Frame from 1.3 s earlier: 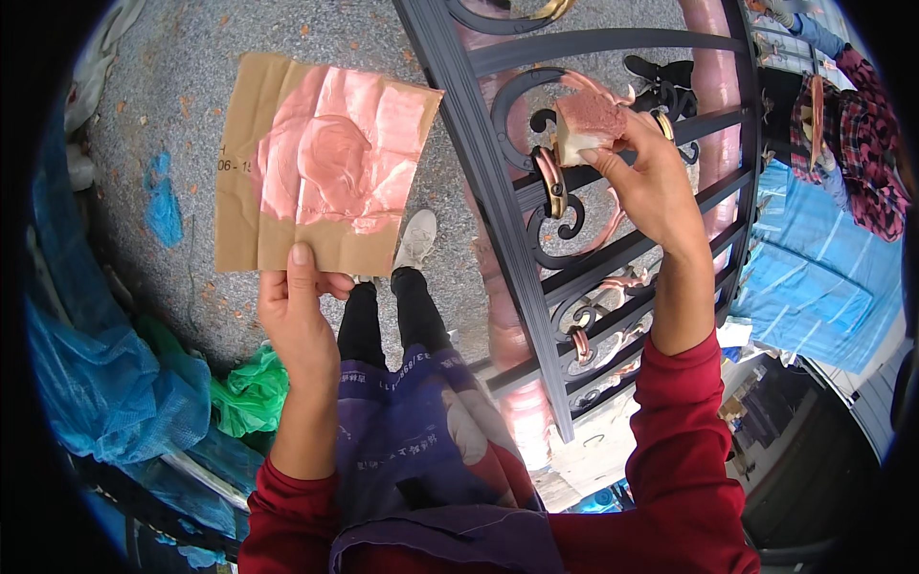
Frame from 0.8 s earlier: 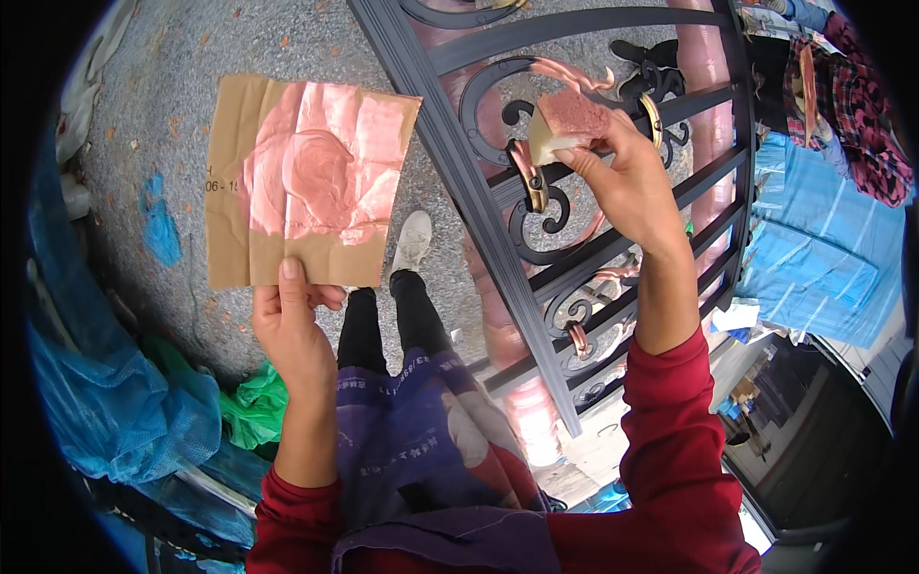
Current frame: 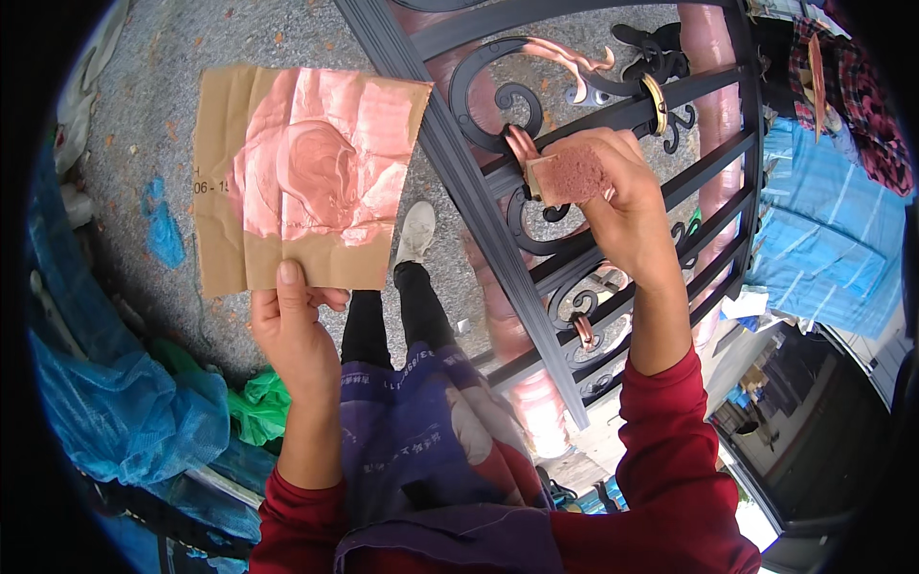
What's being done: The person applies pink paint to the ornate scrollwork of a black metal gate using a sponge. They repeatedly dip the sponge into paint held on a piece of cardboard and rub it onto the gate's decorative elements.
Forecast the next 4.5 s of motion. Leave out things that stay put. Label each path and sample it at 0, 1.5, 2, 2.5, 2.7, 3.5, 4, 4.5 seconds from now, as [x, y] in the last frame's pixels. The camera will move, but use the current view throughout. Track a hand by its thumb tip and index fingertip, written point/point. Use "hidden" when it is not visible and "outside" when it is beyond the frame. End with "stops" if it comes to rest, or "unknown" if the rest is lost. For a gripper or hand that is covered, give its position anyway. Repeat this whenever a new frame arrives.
cardboard palette with pink paint: hidden [398, 189] [453, 206] [330, 193] [317, 193] stops
paint-stained yellow sponge: [566, 177] [595, 281] [531, 304] [627, 223] [600, 207] [591, 232] [562, 236] [577, 198]
right hand: [575, 187]/[563, 154] [556, 295]/[583, 244] [544, 300]/[532, 261] [605, 237]/[615, 207] [585, 211]/[593, 181] [575, 236]/[588, 200] [555, 236]/[564, 207] [579, 203]/[575, 165]

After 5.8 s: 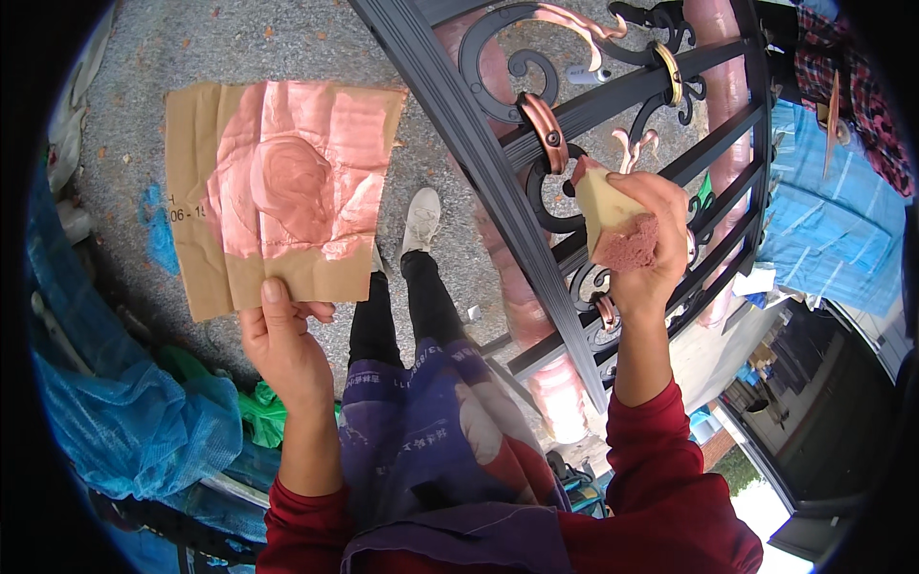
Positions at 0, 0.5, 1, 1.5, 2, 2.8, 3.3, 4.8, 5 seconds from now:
cardboard palette with pink paint: [279, 194] [269, 186] [260, 173] [282, 40] outside outside outside outside outside
paint-stained yellow sponge: [615, 217] [645, 168] [610, 101] [701, 180] [727, 175] [696, 164] [572, 232] [688, 80] [699, 75]
left hand: [267, 285]/[285, 274] [251, 278]/[274, 269] [236, 268]/[261, 255] [221, 145]/[254, 135] outside/[504, 23] outside outside outside outside
right hand: [594, 222]/[611, 181] [627, 180]/[631, 148] [597, 135]/[610, 94] [679, 183]/[698, 157] [697, 181]/[728, 144] [672, 165]/[693, 131] [558, 237]/[586, 209] [696, 98]/[702, 66] [715, 83]/[710, 58]

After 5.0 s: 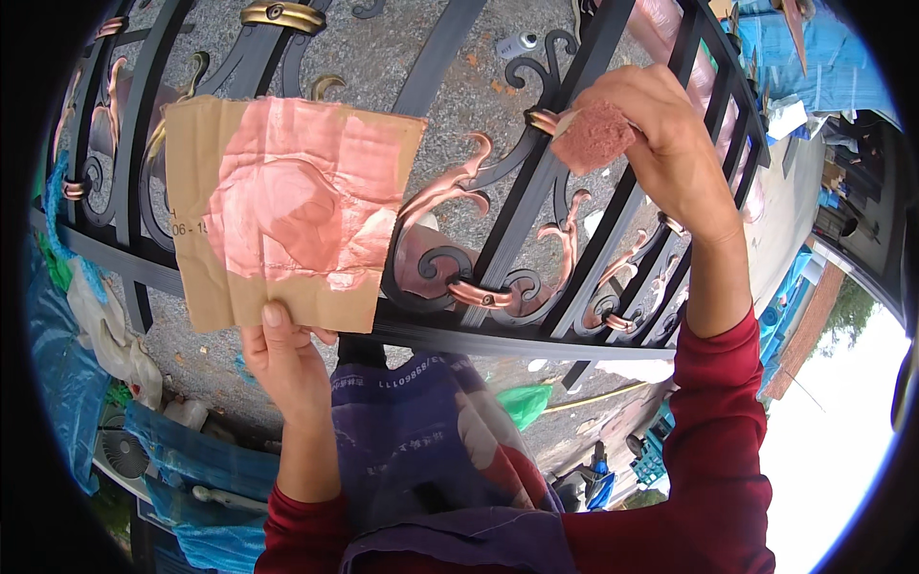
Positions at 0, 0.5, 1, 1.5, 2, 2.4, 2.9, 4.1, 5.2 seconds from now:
cardboard palette with pink paint: [287, 212] [289, 212] [288, 210] [280, 214] [278, 213] [279, 214] [419, 180] [366, 237] [353, 238]
paint-stained yellow sponge: [590, 135] [596, 122] [615, 81] [601, 98] [573, 93] [602, 110] [669, 194] [608, 170] [628, 189]
left hand: [264, 308]/[278, 281] [266, 314]/[278, 287] [263, 309]/[273, 277] [265, 311]/[274, 285] [263, 312]/[274, 290] [261, 314]/[275, 288] [383, 289]/[398, 275] [346, 324]/[356, 305] [338, 323]/[348, 303]
right hand: [615, 122]/[594, 102] [628, 116]/[590, 95] [613, 96]/[597, 63] [604, 96]/[585, 82] [578, 91]/[558, 75] [603, 110]/[587, 88] [631, 211]/[650, 151] [620, 160]/[599, 130] [616, 191]/[618, 155]

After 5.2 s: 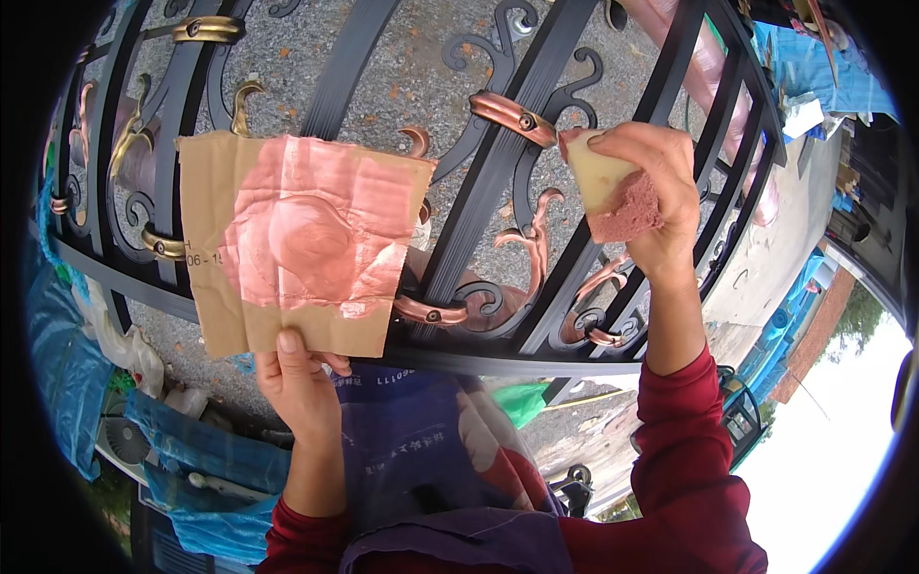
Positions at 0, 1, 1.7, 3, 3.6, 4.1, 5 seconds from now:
cardboard palette with pink paint: [300, 244] [291, 247] [291, 247] [288, 250] [285, 250] [293, 251] [285, 261]
paint-stained yellow sponge: [610, 187] [601, 181] [589, 135] [621, 173] [601, 172] [616, 151] [585, 335]
left hand: [281, 334]/[297, 311] [272, 330]/[293, 319] [275, 333]/[291, 312] [274, 335]/[290, 311] [273, 333]/[294, 327] [276, 337]/[289, 311] [272, 355]/[286, 333]
right hand: [599, 189]/[597, 144] [586, 190]/[588, 146] [590, 127]/[565, 102] [600, 186]/[603, 139] [602, 177]/[588, 135] [603, 155]/[594, 111] [577, 363]/[603, 333]

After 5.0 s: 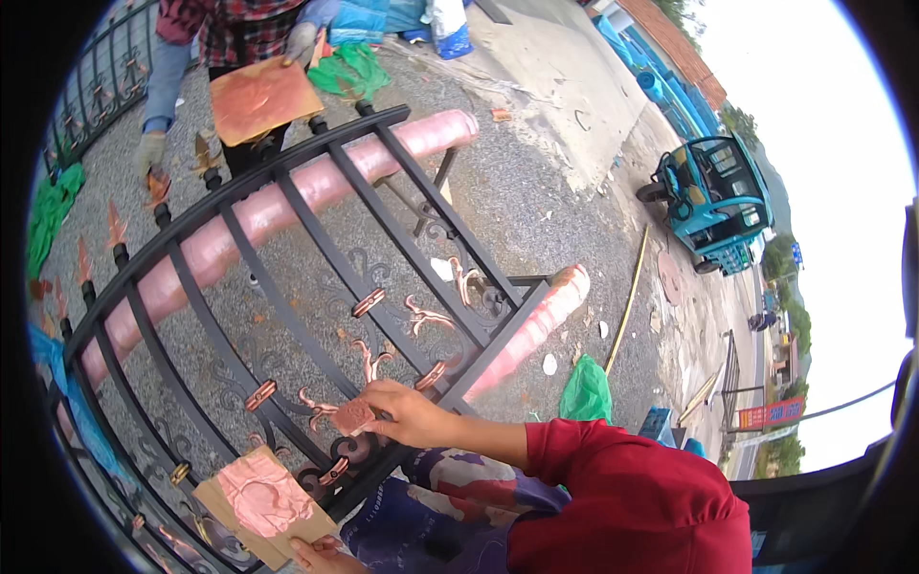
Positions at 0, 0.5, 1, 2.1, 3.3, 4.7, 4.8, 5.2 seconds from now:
cardboard palette with pink paint: [263, 505] [207, 480] [213, 493] [136, 539] [197, 515] stops
paint-stained yellow sponge: [353, 418] [383, 491] [415, 515] [363, 516] [280, 357] [262, 366] [261, 372] [273, 372]
left hand: [290, 537]/[296, 528] [234, 542]/[221, 522] [237, 553]/[228, 525] unknown
right hand: [372, 428]/[362, 405] [394, 511]/[399, 491] [427, 539]/[434, 517] [353, 531]/[365, 508] [277, 381]/[287, 371] [266, 393]/[273, 383] [268, 395]/[273, 385] [270, 391]/[276, 377]

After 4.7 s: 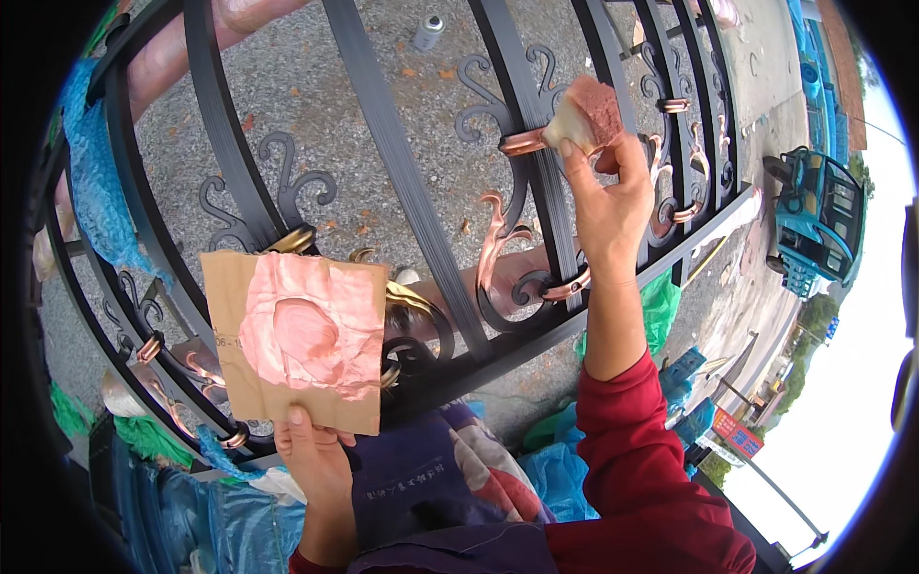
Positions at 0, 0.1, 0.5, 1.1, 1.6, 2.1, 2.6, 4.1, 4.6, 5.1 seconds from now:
cardboard palette with pink paint: [297, 340] [298, 340] [307, 341] [313, 339] [261, 321] [281, 292] [309, 235] [217, 355] [107, 315] [103, 316]
paint-stained yellow sponge: [583, 118] [574, 125] [610, 134] [585, 138] [470, 452] [551, 431] [624, 403] [256, 434] [321, 253] [302, 230]
left hand: [290, 409]/[302, 391] [289, 408]/[301, 390] [297, 409]/[315, 406] [306, 407]/[318, 389] [264, 400]/[280, 379] [287, 385]/[297, 367] [304, 380]/[317, 359] [206, 413]/[223, 407] [114, 370]/[120, 358] [114, 375]/[119, 362]
right hand: [566, 156]/[590, 147] [563, 160]/[587, 150] [585, 156]/[608, 142] [566, 160]/[590, 139] [512, 417]/[516, 385] [623, 484]/[641, 444] [616, 490]/[620, 466] [261, 443]/[253, 422] [304, 290]/[331, 273] [298, 268]/[321, 272]

